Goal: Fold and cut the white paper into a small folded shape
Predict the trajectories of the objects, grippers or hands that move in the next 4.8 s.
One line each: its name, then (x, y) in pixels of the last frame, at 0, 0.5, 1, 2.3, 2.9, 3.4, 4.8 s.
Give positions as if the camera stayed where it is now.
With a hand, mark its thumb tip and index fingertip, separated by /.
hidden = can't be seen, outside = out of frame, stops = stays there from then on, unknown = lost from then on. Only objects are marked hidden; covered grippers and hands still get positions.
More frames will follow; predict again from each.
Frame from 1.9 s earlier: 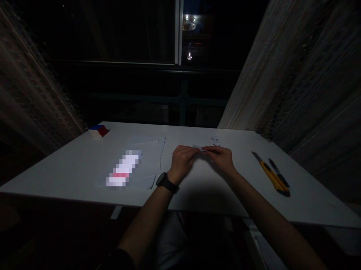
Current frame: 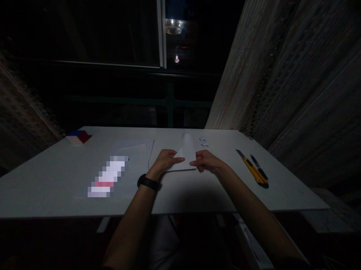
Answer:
right hand: (191, 165)/(191, 163) (191, 171)/(191, 167) (190, 161)/(196, 168) (188, 164)/(196, 171) (189, 164)/(194, 170) (189, 160)/(196, 164) (192, 155)/(195, 156)

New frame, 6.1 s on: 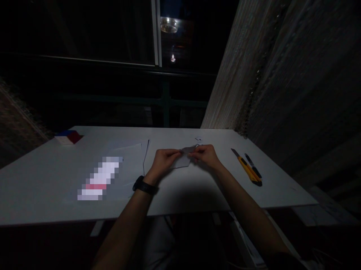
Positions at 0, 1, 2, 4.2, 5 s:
folded white paper: (184, 158) (185, 161) (185, 164) (175, 161) (174, 163)
left hand: (181, 154)/(182, 153) (182, 156)/(183, 157) (186, 159)/(179, 166) unknown
right hand: (188, 155)/(194, 157) (190, 155)/(195, 157) (192, 150)/(196, 154) (183, 153)/(186, 163) (182, 155)/(188, 163)

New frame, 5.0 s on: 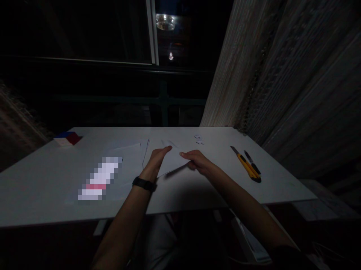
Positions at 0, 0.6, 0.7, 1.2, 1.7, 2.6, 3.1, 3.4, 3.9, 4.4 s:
folded white paper: (173, 161) (172, 164) (173, 164) (170, 161) (170, 161) (172, 162) (173, 161) (174, 162) (179, 164) (182, 155)
left hand: (173, 148)/(172, 154) (174, 149)/(171, 152) (173, 149)/(169, 150) (176, 151)/(172, 148) (176, 152)/(172, 148) (178, 154)/(176, 153) (179, 155)/(178, 157) (180, 155)/(178, 156) (184, 159)/(183, 159) (177, 155)/(183, 153)
right hand: (181, 154)/(187, 161) (180, 158)/(186, 165) (180, 160)/(186, 165) (179, 159)/(185, 165) (180, 159)/(185, 164) (181, 154)/(188, 161) (182, 153)/(185, 159) (181, 159)/(188, 162) (182, 160)/(191, 161) (191, 153)/(186, 154)

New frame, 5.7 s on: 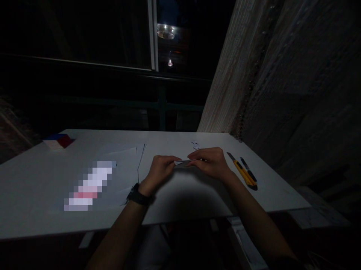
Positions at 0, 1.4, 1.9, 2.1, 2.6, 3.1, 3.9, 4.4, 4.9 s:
folded white paper: (183, 164) (179, 171) (181, 176) (181, 176) (182, 177) (184, 181) (185, 177) (185, 180) (183, 176)
right hand: (188, 163)/(188, 162) (182, 161)/(191, 165) (183, 165)/(194, 165) (183, 162)/(193, 165) (186, 165)/(196, 169) (190, 170)/(195, 169) (190, 172)/(194, 163) (193, 161)/(201, 170) (188, 156)/(195, 163)

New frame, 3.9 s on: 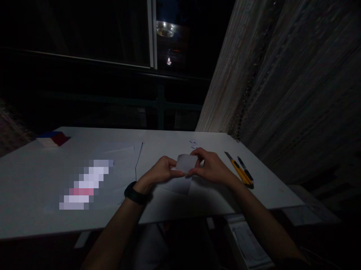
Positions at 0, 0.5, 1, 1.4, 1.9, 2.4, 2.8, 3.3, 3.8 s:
folded white paper: (183, 175) (183, 179) (181, 175) (178, 167) (177, 168) (179, 169) (174, 163) (172, 170) (172, 171)
left hand: (186, 175)/(179, 177) (187, 177)/(180, 179) (185, 171)/(179, 173) (183, 162)/(175, 165) (182, 164)/(176, 165) (182, 172)/(171, 172) (179, 160)/(172, 164) (178, 154)/(176, 155) (169, 149)/(166, 149)
right hand: (188, 171)/(192, 162) (191, 160)/(199, 169) (187, 155)/(193, 162) (183, 152)/(187, 161) (184, 146)/(186, 159) (184, 148)/(188, 160) (179, 159)/(186, 164) (181, 163)/(181, 166) (189, 168)/(189, 171)

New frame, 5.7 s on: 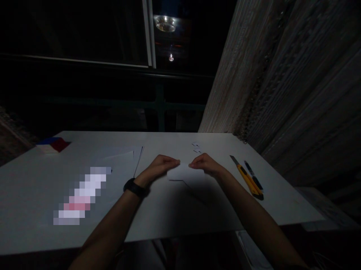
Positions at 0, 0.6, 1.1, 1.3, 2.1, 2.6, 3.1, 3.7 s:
folded white paper: (188, 177) (187, 184) (182, 180) (181, 172) (170, 171) (173, 177) (176, 188) (178, 184)
yellow utility knife: (249, 179) (249, 179) (249, 179) (249, 179) (241, 171) (195, 175) (190, 174) (195, 182)
left hand: (179, 163)/(178, 166) (181, 170)/(179, 171) (175, 165)/(173, 168) (174, 161)/(175, 162) (171, 189)/(167, 164) (172, 180)/(167, 169) (178, 187)/(181, 181) (178, 174)/(173, 163)
right hand: (191, 167)/(192, 168) (188, 172)/(186, 172) (205, 165)/(202, 168) (225, 156)/(223, 159) (239, 170)/(242, 168) (197, 178)/(195, 175) (192, 177)/(189, 173) (196, 185)/(194, 180)

